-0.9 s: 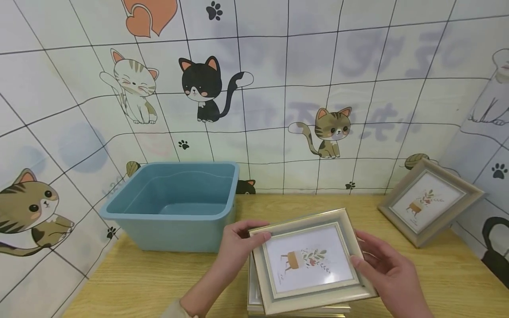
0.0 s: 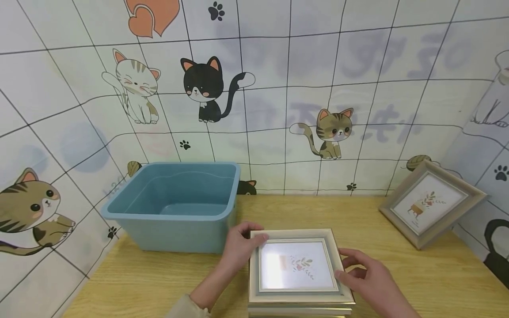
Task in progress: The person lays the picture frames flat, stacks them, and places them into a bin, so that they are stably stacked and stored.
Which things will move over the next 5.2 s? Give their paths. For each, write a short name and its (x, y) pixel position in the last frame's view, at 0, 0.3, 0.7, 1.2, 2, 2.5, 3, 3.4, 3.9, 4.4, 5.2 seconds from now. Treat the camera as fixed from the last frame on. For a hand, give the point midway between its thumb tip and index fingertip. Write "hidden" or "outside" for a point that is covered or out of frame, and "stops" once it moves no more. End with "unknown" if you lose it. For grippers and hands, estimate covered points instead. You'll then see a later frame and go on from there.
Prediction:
silver picture frame: (429, 203) (429, 203) (429, 203) (429, 203) (429, 203) (427, 203) (423, 206) (416, 205) (397, 228) (336, 269) (305, 281)
left hand: (270, 233) (269, 234) (268, 234) (269, 234) (269, 234) (269, 234) (268, 234) (265, 232) (269, 230) (286, 225) (300, 234)
right hand: (340, 262) (340, 267) (340, 266) (350, 257) (466, 167) (468, 169) (458, 176) (468, 180) (452, 202) (378, 231) (345, 238)

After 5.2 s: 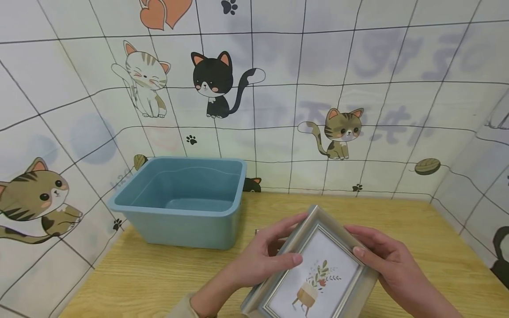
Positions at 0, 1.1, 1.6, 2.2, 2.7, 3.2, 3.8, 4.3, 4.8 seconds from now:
silver picture frame: (313, 281) (328, 268) (329, 255) (320, 248) (305, 252) (302, 256) stops
left hand: (309, 233) (302, 238) (293, 231) (282, 220) (277, 216) (273, 222) (280, 222) (200, 189) (141, 179)
right hand: (353, 239) (371, 233) (377, 230) (368, 232) (352, 245) (346, 252) (350, 220) (298, 174) (235, 185)

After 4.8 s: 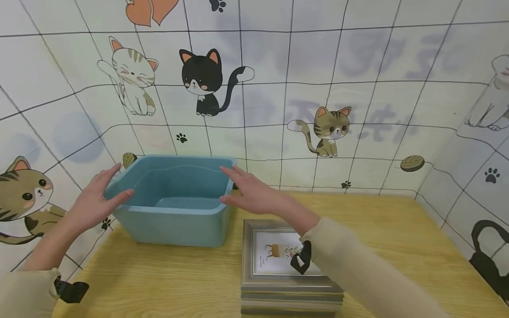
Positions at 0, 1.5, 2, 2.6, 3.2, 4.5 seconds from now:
blue plastic bin: (175, 200) (190, 200) (205, 198) (227, 195) (256, 193) (282, 193)
left hand: (129, 178) (141, 186) (154, 186) (177, 181) (207, 177) (232, 176)
right hand: (224, 183) (243, 182) (256, 179) (276, 177) (306, 176) (334, 177)

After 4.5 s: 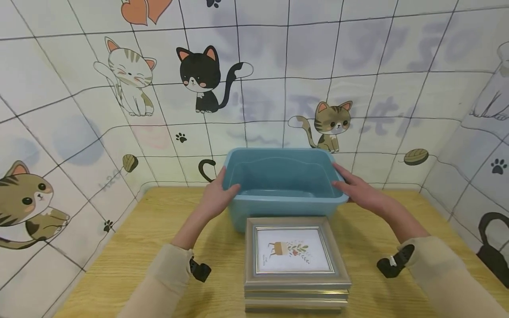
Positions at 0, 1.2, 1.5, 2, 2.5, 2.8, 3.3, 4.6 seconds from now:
left hand: (233, 175) (245, 235) (253, 241) (257, 242) (255, 243) stops
right hand: (336, 172) (336, 237) (332, 243) (330, 240) (330, 240) (330, 240) (329, 239) (331, 244)

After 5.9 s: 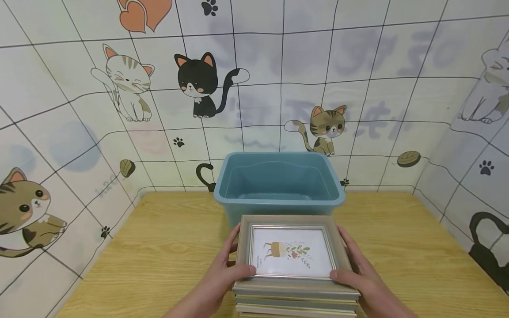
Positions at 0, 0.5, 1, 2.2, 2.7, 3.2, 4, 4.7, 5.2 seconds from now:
cream and blue picture frame: (296, 299) (299, 287) (306, 246) (285, 175) (284, 173) (280, 181) (278, 184) (278, 189) (279, 190)
silver picture frame: (291, 253) (294, 233) (299, 195) (281, 146) (282, 148) (278, 159) (276, 162) (278, 165) (278, 166)
stack of picture frames: (296, 311) (297, 303) (302, 266) (283, 192) (284, 187) (279, 192) stops
left hand: (252, 243) (247, 224) (248, 186) (246, 140) (253, 142) (254, 156) (255, 158) (258, 161) (257, 162)
right hand: (338, 244) (346, 225) (356, 188) (325, 138) (321, 142) (313, 152) (308, 155) (302, 155) (301, 157)

